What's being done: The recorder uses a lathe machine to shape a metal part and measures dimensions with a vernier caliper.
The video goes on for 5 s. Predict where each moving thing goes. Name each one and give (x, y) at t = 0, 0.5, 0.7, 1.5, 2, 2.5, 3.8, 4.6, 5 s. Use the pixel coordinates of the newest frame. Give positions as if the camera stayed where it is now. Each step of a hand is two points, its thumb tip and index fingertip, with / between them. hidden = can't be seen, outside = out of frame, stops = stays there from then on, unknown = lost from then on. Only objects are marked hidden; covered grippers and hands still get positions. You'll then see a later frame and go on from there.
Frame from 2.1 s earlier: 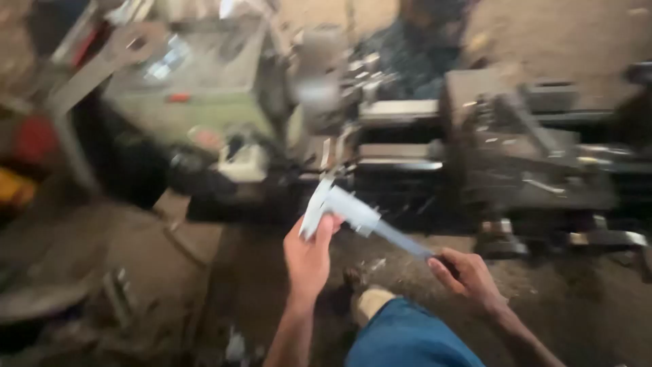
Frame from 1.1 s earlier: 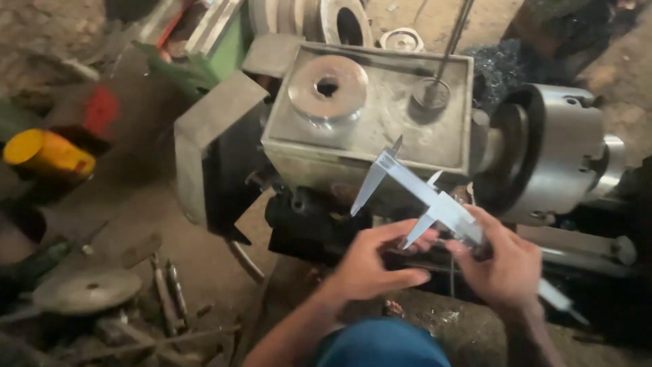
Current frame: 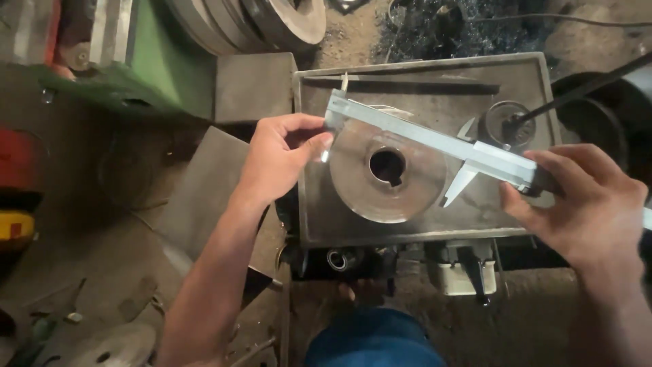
steel vernier caliper: (479, 156) (462, 153) (461, 156) (468, 166) (478, 164) (476, 172) (471, 168) (476, 176) (474, 179)
left hand: (330, 138)/(329, 126) (307, 145)/(305, 131) (306, 146)/(303, 130) (313, 142)/(313, 127) (323, 145)/(323, 129) (321, 146)/(321, 131) (315, 148)/(315, 132) stops
right hand: (505, 176)/(533, 153) (511, 198)/(506, 143) (501, 197)/(509, 147) (501, 209)/(519, 167) (510, 210)/(529, 164) (510, 214)/(526, 175) (505, 209)/(525, 170) (502, 221)/(526, 172) (498, 226)/(520, 180)

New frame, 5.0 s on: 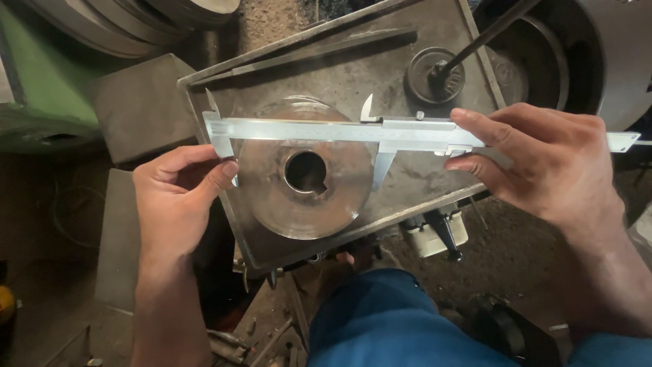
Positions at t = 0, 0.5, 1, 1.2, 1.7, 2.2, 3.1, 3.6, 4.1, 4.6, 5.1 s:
steel vernier caliper: (407, 135) (415, 140) (413, 137) (413, 137) (420, 144) (458, 188) outside outside outside outside (542, 38)
left hand: (233, 165)/(227, 148) (239, 167)/(232, 148) (235, 164)/(229, 147) (235, 164)/(229, 147) (237, 163)/(229, 141) (263, 163)/(263, 140) outside outside outside outside outside
right hand: (455, 173)/(458, 117) (461, 175)/(468, 122) (459, 177)/(464, 121) (460, 176)/(465, 119) (462, 181)/(481, 124) (493, 237)/(513, 186) outside outside outside outside (543, 93)/(570, 56)

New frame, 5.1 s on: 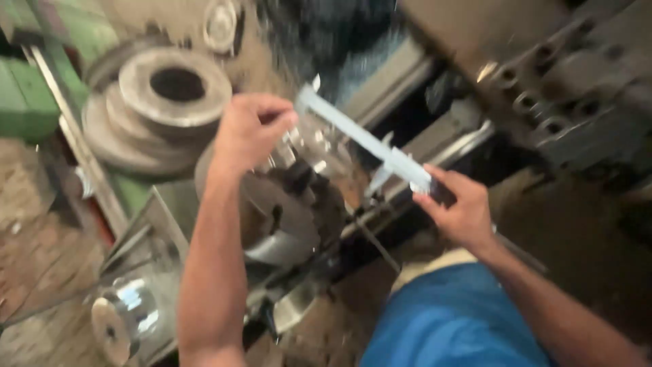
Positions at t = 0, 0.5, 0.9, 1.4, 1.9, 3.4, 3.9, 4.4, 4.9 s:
steel vernier caliper: (392, 161) (385, 161) (385, 158) (388, 158) (391, 159) (395, 160) (396, 167) (383, 186) (318, 288)
left hand: (293, 125)/(286, 124) (290, 123)/(289, 111) (292, 123)/(290, 111) (297, 119)/(295, 108) (296, 123)/(296, 111) (299, 123)/(298, 110) (296, 130)/(295, 117) (296, 160)/(300, 152) (304, 360)/(270, 325)
right hand: (416, 197)/(426, 167) (401, 193)/(409, 167) (399, 191)/(409, 168) (398, 194)/(413, 167) (402, 190)/(415, 167) (404, 190)/(416, 166) (408, 199)/(422, 172) (409, 223)/(415, 195) (355, 290)/(349, 258)

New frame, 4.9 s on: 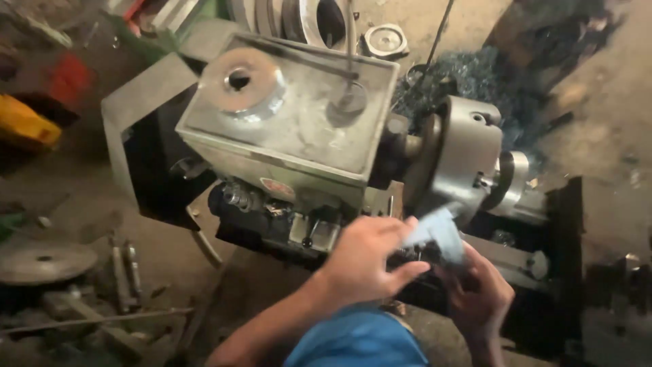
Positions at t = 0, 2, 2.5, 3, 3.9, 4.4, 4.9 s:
black lathe switch lever: (309, 231) (309, 231) (309, 231) (299, 227) (281, 218) (285, 216) (290, 216)
small dark rag: (538, 265) (419, 184) (420, 181) hidden hidden hidden hidden
lathe tool post with long handle: outside outside outside outside outside (641, 247) (645, 244)
left hand: (421, 264)/(417, 225) (177, 339)/(182, 341) (267, 325)/(279, 330) unknown
right hand: (440, 266)/(463, 241) (433, 210)/(436, 188) (433, 204)/(429, 198) (619, 328)/(644, 320) outside outside outside

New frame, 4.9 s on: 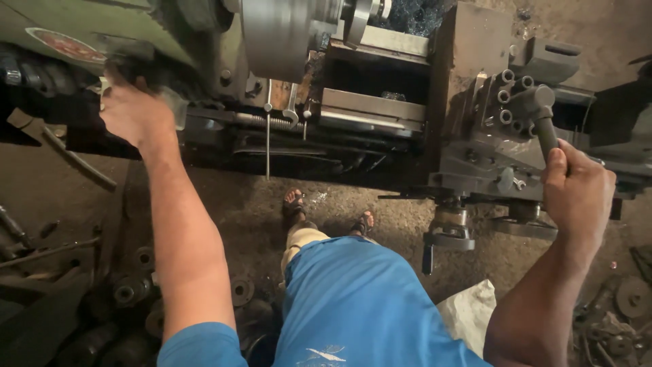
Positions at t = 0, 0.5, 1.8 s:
lathe tool post with long handle: (527, 104) (527, 96) (525, 120)
left hand: (141, 82)/(104, 67) (142, 87)/(105, 71) (134, 150)/(98, 163)
right hand: (557, 151)/(556, 138) (556, 145)/(556, 133) (618, 215)/(594, 189)

